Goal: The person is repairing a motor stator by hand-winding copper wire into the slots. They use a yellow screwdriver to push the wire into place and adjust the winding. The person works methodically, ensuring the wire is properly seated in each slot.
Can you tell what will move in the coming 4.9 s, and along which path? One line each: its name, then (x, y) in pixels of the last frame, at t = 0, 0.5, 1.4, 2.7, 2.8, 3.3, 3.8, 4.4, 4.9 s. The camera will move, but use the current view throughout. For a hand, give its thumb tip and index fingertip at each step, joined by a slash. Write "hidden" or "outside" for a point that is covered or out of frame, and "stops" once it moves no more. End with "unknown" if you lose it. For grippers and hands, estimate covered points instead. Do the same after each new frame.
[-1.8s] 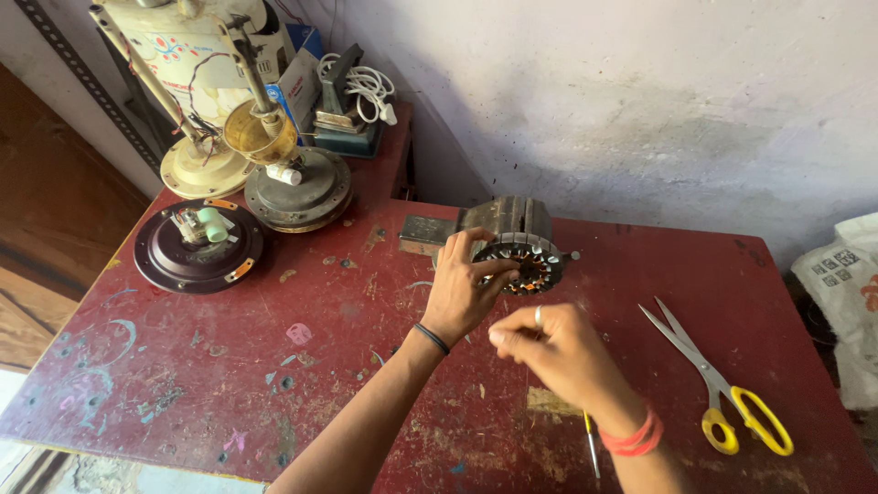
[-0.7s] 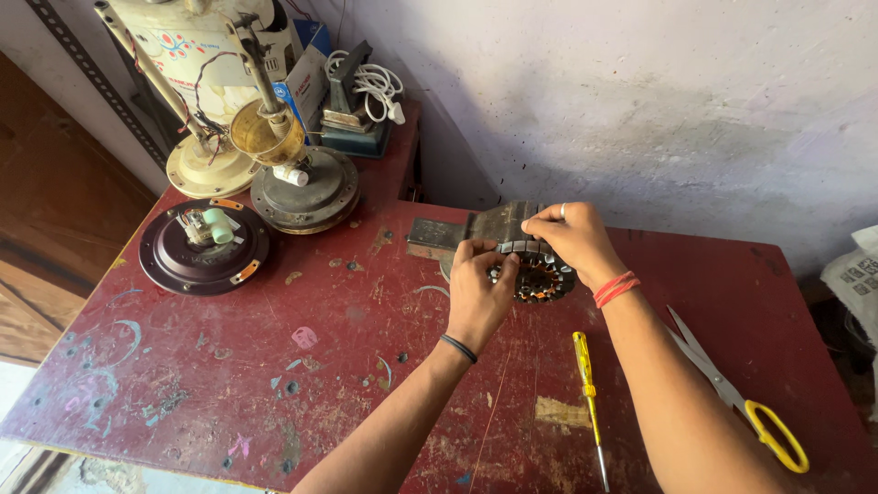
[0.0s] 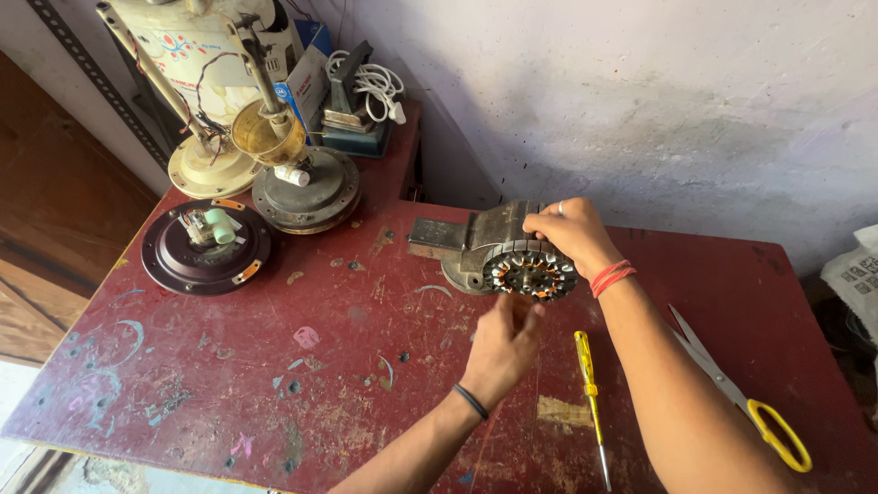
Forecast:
yellow screwdriver: (591, 391) (591, 391) (591, 391) (591, 391) (591, 391) (592, 389) (592, 388) (689, 351) (544, 317)
thin copper wire: (528, 302) (532, 331) (536, 350) (537, 349) (538, 350) (519, 309) hidden hidden hidden
left hand: (537, 305)/(532, 313) (517, 356)/(534, 357) (504, 403)/(523, 400) (523, 269)/(518, 244) (524, 270)/(520, 244) (526, 267)/(523, 247) (522, 276)/(526, 244) stops
right hand: (529, 226)/(535, 235) (534, 236)/(548, 249) (576, 253)/(576, 256) (537, 281)/(534, 288) (537, 283)/(533, 289) (521, 325)/(519, 328) (580, 372)/(597, 374) (638, 357)/(644, 355) (542, 292)/(553, 290)

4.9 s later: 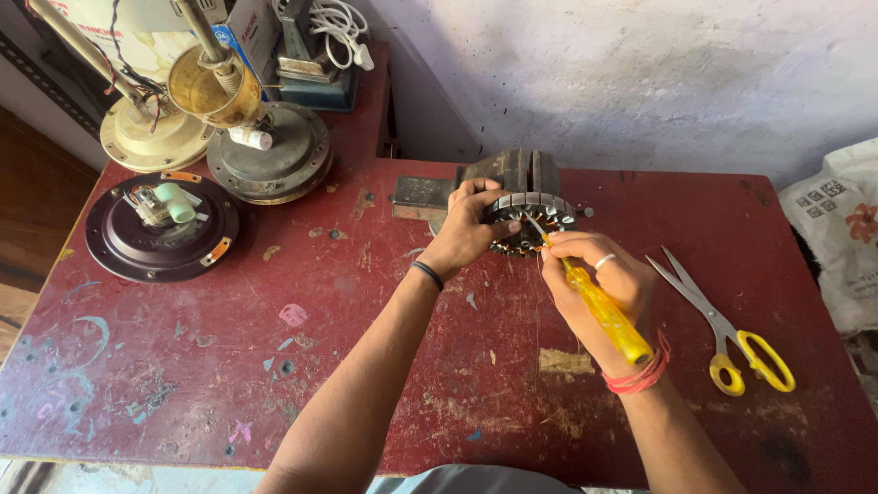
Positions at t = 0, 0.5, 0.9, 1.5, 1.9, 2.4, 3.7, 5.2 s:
yellow screwdriver: (578, 279) (562, 281) (574, 287) (645, 342) (619, 353) (617, 344) stops
thin copper wire: hidden hidden hidden (555, 294) (520, 273) (523, 343) (554, 292) (531, 299)
left hand: (520, 231)/(516, 205) (519, 228)/(518, 201) (521, 226)/(515, 201) (509, 236)/(507, 236) (511, 270)/(533, 283) (511, 370)/(518, 371) (525, 223)/(522, 209) (515, 212)/(516, 190)
right hand: (546, 248)/(558, 246) (538, 269)/(546, 260) (548, 274)/(554, 266) (623, 337)/(631, 339) (599, 343)/(615, 355) (575, 307)/(577, 307) (563, 240)/(555, 243) (542, 214)/(536, 219)

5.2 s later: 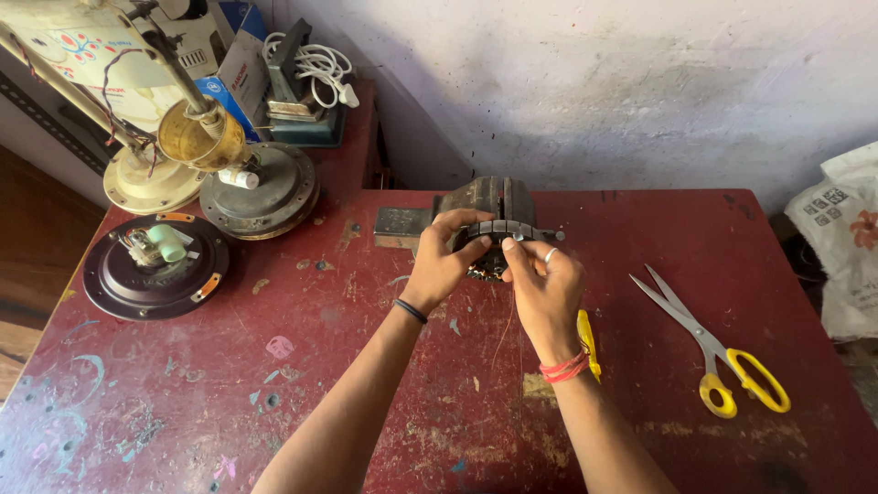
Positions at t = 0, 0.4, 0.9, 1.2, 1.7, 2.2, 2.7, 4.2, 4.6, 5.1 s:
thin copper wire: (505, 327) (505, 327) (501, 276) (499, 275) (500, 280) (481, 325) hidden (521, 302) (512, 310) (500, 284)
left hand: (485, 240)/(487, 218) (481, 247)/(492, 224) (479, 249)/(496, 227) (476, 251)/(495, 232) (486, 251)/(490, 235) (499, 250)/(492, 233) (489, 259)/(490, 233) (488, 239)/(468, 217) (486, 244)/(483, 212) (470, 251)/(486, 223)
right hand: (509, 242)/(506, 247) (515, 239)/(513, 247) (507, 252)/(506, 264) (506, 261)/(506, 275) (503, 278)/(504, 303) (471, 354)/(478, 382) (447, 461)/(460, 471) (539, 235)/(534, 254) (532, 247)/(528, 263) (505, 288)/(504, 314)

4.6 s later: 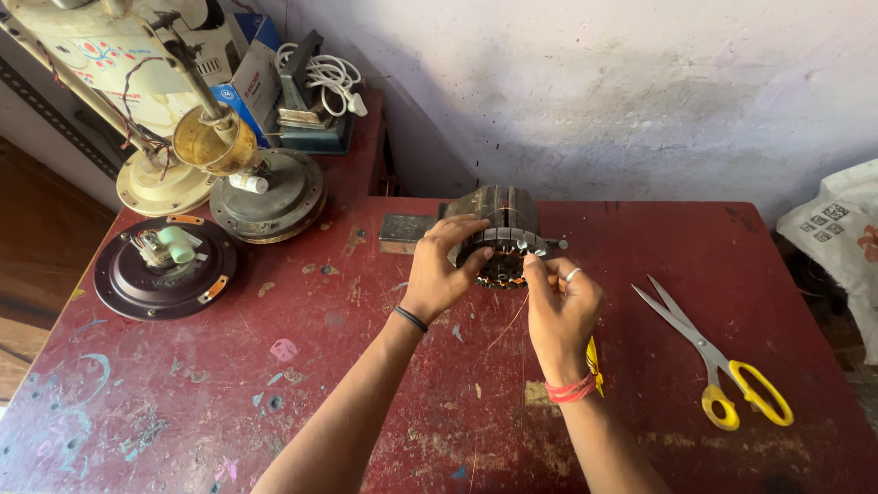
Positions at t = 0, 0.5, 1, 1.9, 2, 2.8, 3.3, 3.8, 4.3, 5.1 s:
yellow screwdriver: (595, 373) (595, 373) (595, 373) (595, 373) (595, 373) (595, 373) (591, 380) (584, 345) (651, 163) (539, 140)
thin copper wire: (513, 318) (502, 293) (500, 316) (496, 332) (491, 341) hidden hidden (486, 324) stops
left hand: (489, 253)/(486, 221) (472, 259)/(489, 232) (476, 261)/(492, 232) (489, 262)/(496, 228) (488, 264)/(495, 230) (498, 260)/(493, 236) (492, 253)/(488, 218) (495, 259)/(494, 226) (494, 259)/(488, 242) (504, 269)/(496, 246)
right hand: (534, 257)/(530, 272) (507, 297)/(505, 322) (505, 323)/(506, 354) (501, 335)/(503, 368) (495, 342)/(500, 376) (463, 454)/(482, 475) (575, 395)/(596, 392) (582, 384)/(578, 383) (611, 195)/(615, 181) (516, 193)/(522, 176)

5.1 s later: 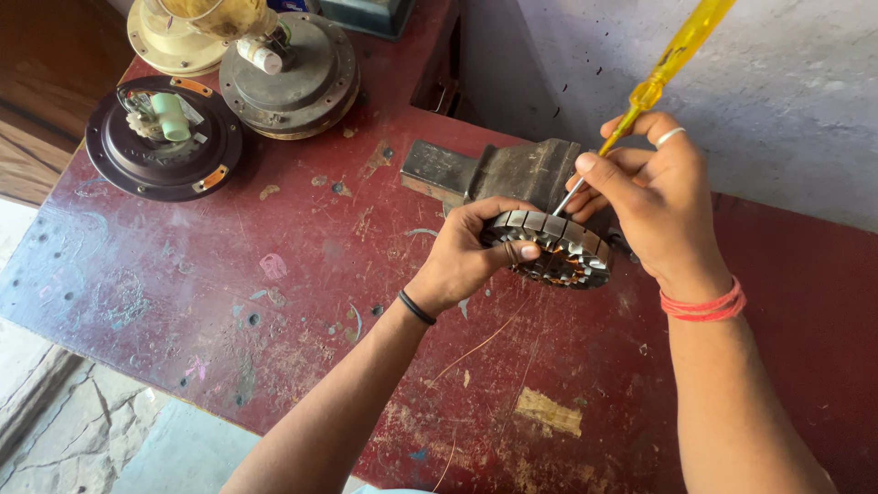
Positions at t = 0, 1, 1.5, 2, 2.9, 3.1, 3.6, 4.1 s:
yellow screwdriver: (645, 96) (774, 270) (610, 355) (566, 383) (501, 478) stops
thin copper wire: (483, 340) (471, 262) (481, 368) (508, 336) (563, 268) (503, 290) (424, 398) (456, 333)
left hand: (538, 252)/(540, 218) (489, 235)/(474, 209) (464, 344)/(474, 341) (384, 405)/(394, 403) (303, 478)/(321, 477) (299, 482)/(323, 476) (322, 395)/(344, 370) (487, 279)/(504, 288)
right hand: (588, 158)/(607, 134) (675, 264)/(694, 250) (591, 369)/(600, 359) (563, 334)/(579, 326) (579, 254)/(616, 234) (541, 276)/(539, 269) (492, 302)/(489, 300) (409, 434)/(409, 419)

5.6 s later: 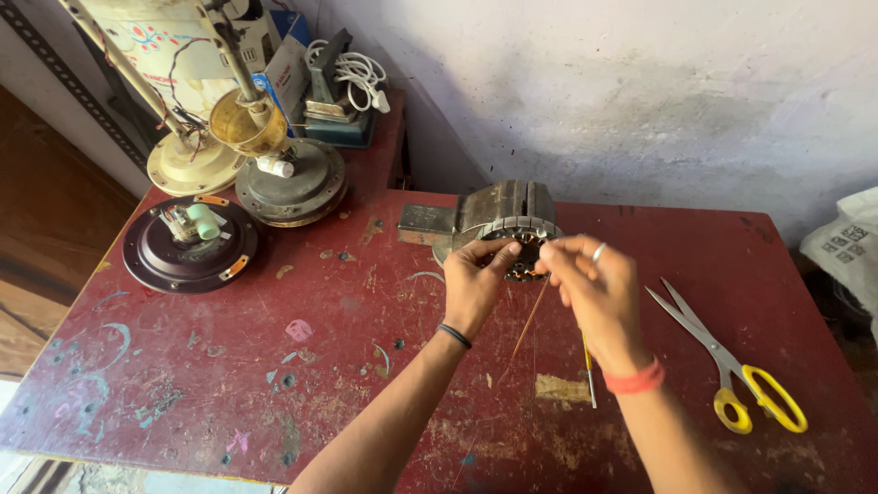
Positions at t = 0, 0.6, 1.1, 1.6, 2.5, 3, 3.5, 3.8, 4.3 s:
thin copper wire: (528, 318) (490, 345) (484, 357) (484, 367) (515, 297) (517, 318) (518, 335) (520, 337) (521, 349)
left hand: (516, 246)/(515, 242) (506, 238)/(510, 256) (511, 240)/(526, 263) (512, 243)/(529, 266) (508, 291)/(520, 319) (512, 331)/(518, 363) (506, 357)/(512, 391) (506, 362)/(511, 397) (512, 392)/(508, 425)
right hand: (548, 256)/(543, 254) (525, 206)/(529, 203) (525, 203)/(528, 204) (510, 206)/(516, 210) (520, 210)/(525, 216) (528, 214)/(528, 221) (568, 233)/(569, 233) (541, 262)/(541, 259) (517, 269)/(514, 264)

